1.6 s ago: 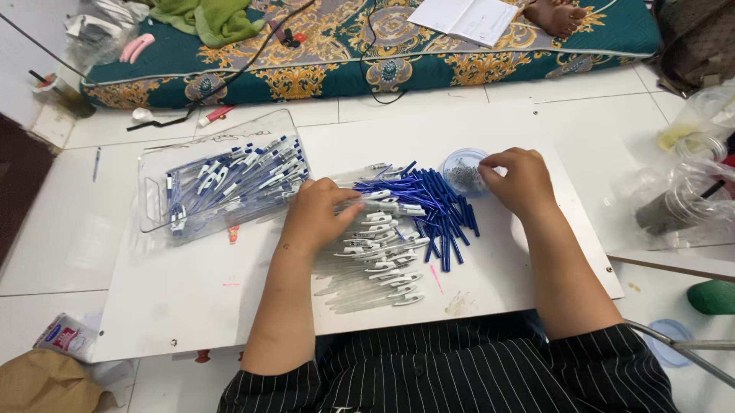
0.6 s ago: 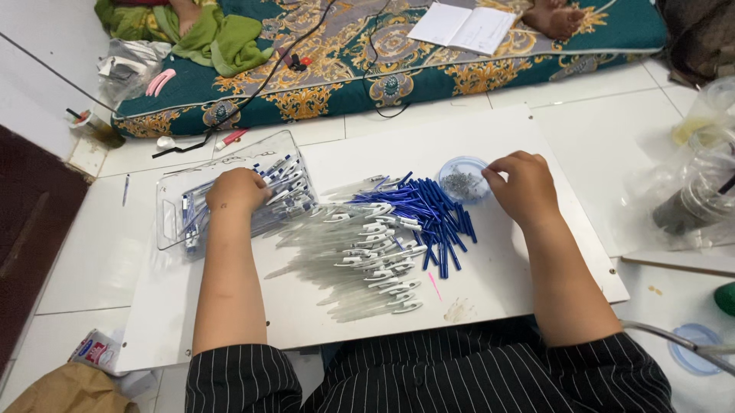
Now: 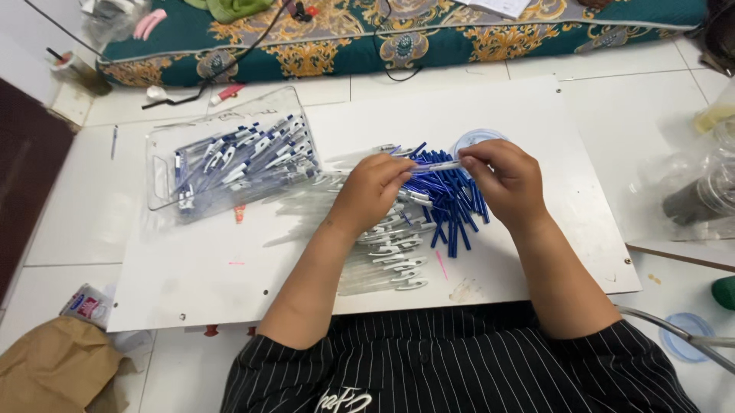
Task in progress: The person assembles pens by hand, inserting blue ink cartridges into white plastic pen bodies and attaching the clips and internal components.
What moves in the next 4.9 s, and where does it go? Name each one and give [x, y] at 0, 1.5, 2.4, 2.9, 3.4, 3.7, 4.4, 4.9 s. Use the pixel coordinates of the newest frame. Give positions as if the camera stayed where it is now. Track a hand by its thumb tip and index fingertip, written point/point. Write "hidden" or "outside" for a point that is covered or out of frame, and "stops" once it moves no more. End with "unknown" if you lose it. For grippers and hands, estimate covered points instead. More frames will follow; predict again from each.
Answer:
clear pen with white clip: [423, 169] [412, 172] [374, 154] [404, 175] [402, 172] [396, 173] [352, 145] [373, 151]
thin blue ink refill: hidden hidden hidden hidden hidden hidden [456, 138] [416, 157]
left hand: [410, 174]/[418, 163] [398, 176]/[405, 167] [370, 161]/[375, 151] [392, 175]/[401, 167] [382, 170]/[390, 163] [374, 167]/[389, 164] [342, 148]/[347, 140] [377, 168]/[364, 144]
right hand: [466, 156]/[460, 148] [477, 151]/[473, 182] [456, 187]/[457, 184] [443, 176]/[440, 173] [443, 180]/[441, 173] [439, 182]/[436, 174] [495, 146]/[494, 144] [444, 155]/[440, 152]

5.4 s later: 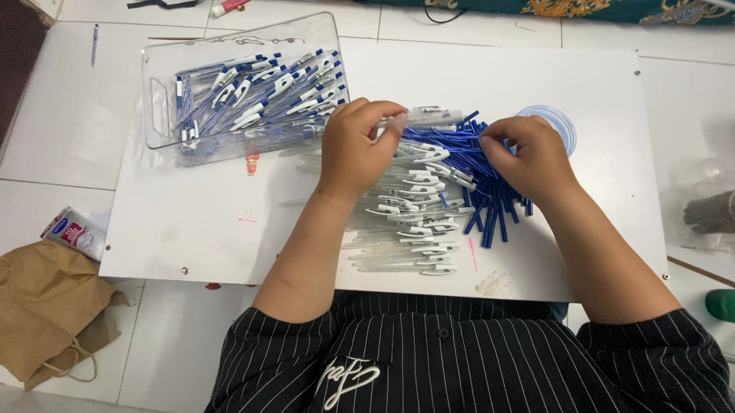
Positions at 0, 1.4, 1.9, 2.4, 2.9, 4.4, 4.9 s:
clear pen with white clip: hidden hidden [267, 92] [442, 89] [471, 161] [428, 125] [449, 164]
left hand: [404, 123]/[404, 113] [367, 184]/[385, 165] [272, 103]/[267, 92] [425, 105]/[443, 89] [461, 174]/[472, 153] [419, 139]/[434, 122] [447, 153]/[460, 146]
right hand: [487, 140]/[484, 134] [546, 147]/[542, 140] [555, 144]/[555, 141] [555, 123]/[557, 112] [520, 152]/[519, 154] [483, 165]/[492, 153] [472, 183]/[472, 168]

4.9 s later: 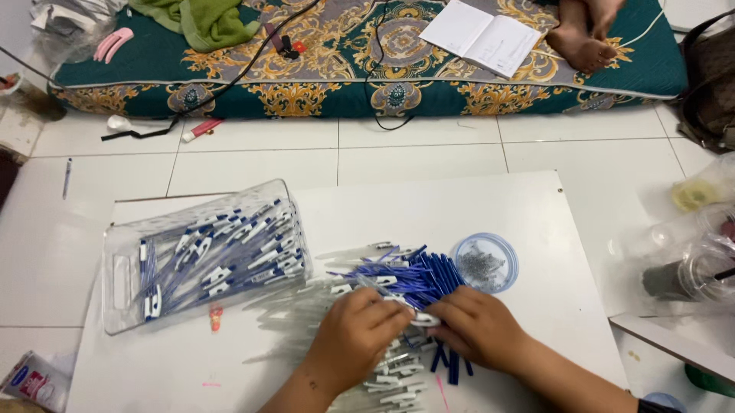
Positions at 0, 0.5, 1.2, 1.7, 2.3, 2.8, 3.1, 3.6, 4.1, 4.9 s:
clear pen with white clip: [404, 318] [412, 333] [377, 297] [383, 302] [380, 305] [362, 293] [378, 296] [405, 280] [409, 334] hidden
thin blue ink refill: hidden hidden [421, 313] [418, 324] [413, 325] [415, 294] hidden hidden hidden hidden
left hand: [398, 319]/[410, 309] [417, 340]/[420, 336] [378, 322]/[402, 305] [384, 334]/[408, 325] [383, 325]/[381, 322] [358, 311]/[368, 302] [388, 320]/[385, 316] [447, 308]/[450, 309] [405, 343]/[422, 325] [384, 343]/[390, 330]
right hand: [430, 329]/[428, 310] [431, 344]/[423, 335] [445, 321]/[434, 312] [434, 332]/[424, 323] [440, 333]/[430, 325] [443, 308]/[436, 296] [424, 301]/[417, 291] [470, 269]/[429, 289] [495, 282]/[467, 266] [479, 267]/[473, 258]

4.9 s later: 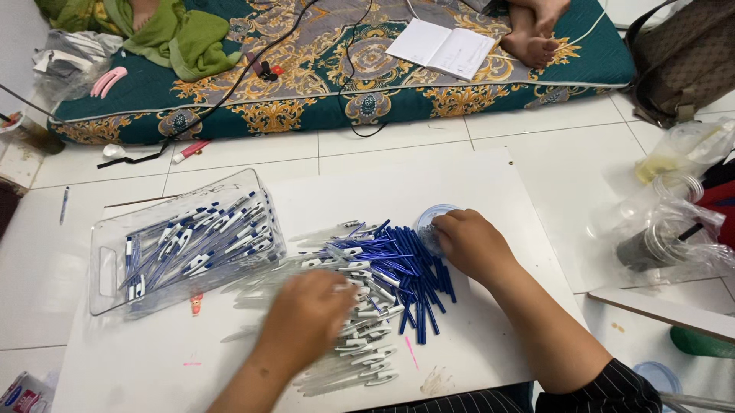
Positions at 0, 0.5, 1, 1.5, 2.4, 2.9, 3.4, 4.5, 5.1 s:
clear pen with white clip: hidden [221, 224] [218, 217] [339, 232] [376, 274] [343, 246] [338, 241] [317, 233] [372, 264]
blue plastic tube: hidden hidden hidden hidden [416, 272] [434, 235] [443, 226] hidden hidden
left hand: [352, 304]/[357, 292] [223, 238]/[220, 222] [212, 224]/[215, 226] [300, 269]/[330, 233] [361, 284]/[368, 274] [331, 258]/[337, 250] [326, 254]/[330, 243] [308, 243]/[310, 234] [351, 263]/[358, 258]
right hand: [441, 233]/[436, 227] [441, 237]/[434, 227] [441, 235]/[435, 226] [422, 250]/[418, 223] [418, 266]/[431, 286] [456, 227]/[453, 255] [469, 221]/[465, 249] [454, 217]/[449, 232] [422, 237]/[398, 253]

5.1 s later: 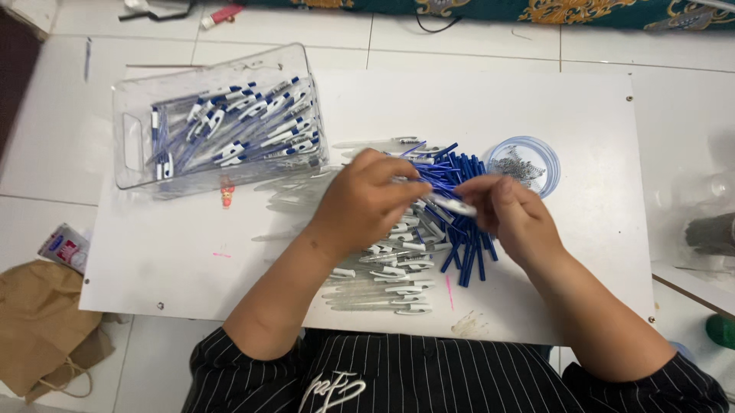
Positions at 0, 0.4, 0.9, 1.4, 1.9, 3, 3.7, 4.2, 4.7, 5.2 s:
clear pen with white clip: [434, 198] [465, 180] [374, 193] hidden hidden hidden hidden hidden hidden hidden
clear pen with white clip: hidden hidden hidden hidden [266, 119] [427, 205] [427, 215] [427, 217] [382, 168] [431, 176]
blue plastic tube: hidden hidden hidden hidden hidden [468, 204] [470, 217] [470, 219] [493, 169] hidden
left hand: [412, 194]/[425, 190] [444, 161]/[447, 180] [350, 203]/[358, 190] [266, 116]/[272, 103] [268, 131]/[262, 119] [421, 213]/[435, 196] [414, 218]/[431, 208] [414, 219]/[431, 213] [379, 178]/[391, 163] [414, 179]/[436, 171]
right hand: [502, 178]/[462, 190] [507, 168]/[472, 193] [528, 152]/[525, 151] [537, 149]/[531, 159] [522, 152]/[520, 150] [474, 207]/[470, 207] [477, 215]/[471, 211] [477, 210]/[468, 225] [519, 169]/[513, 169] [491, 183]/[478, 179]

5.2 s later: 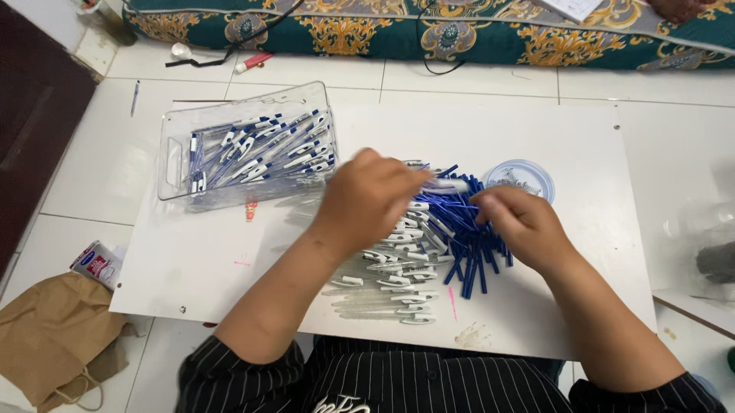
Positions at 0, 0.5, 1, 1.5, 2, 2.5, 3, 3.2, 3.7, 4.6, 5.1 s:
clear pen with white clip: [427, 184] [454, 200] [379, 197] [387, 210] [376, 198] [399, 207] [424, 226] [431, 229] [389, 224] hidden hidden
clear pen with white clip: hidden hidden hidden hidden hidden hidden hidden hidden hidden [237, 142] [441, 205]
thin blue ink refill: hidden hidden [465, 191] [456, 202] [443, 201] hidden hidden hidden hidden hidden hidden
left hand: [412, 186]/[431, 179] [437, 199]/[455, 201] [374, 204]/[386, 191] [395, 220]/[403, 200] [382, 204]/[386, 196] [396, 210]/[403, 201] [428, 229]/[435, 222] [439, 235]/[444, 230] [385, 229]/[390, 221] [242, 144]/[243, 141] [427, 215]/[450, 195]
right hand: [485, 196]/[474, 193] [499, 181]/[479, 204] [500, 187]/[497, 198] [486, 192]/[487, 204] [468, 201]/[471, 201] [459, 215]/[465, 204] [461, 224]/[453, 213] [450, 232]/[444, 222] [531, 179]/[528, 170] [535, 171]/[537, 168] [482, 212]/[477, 193]

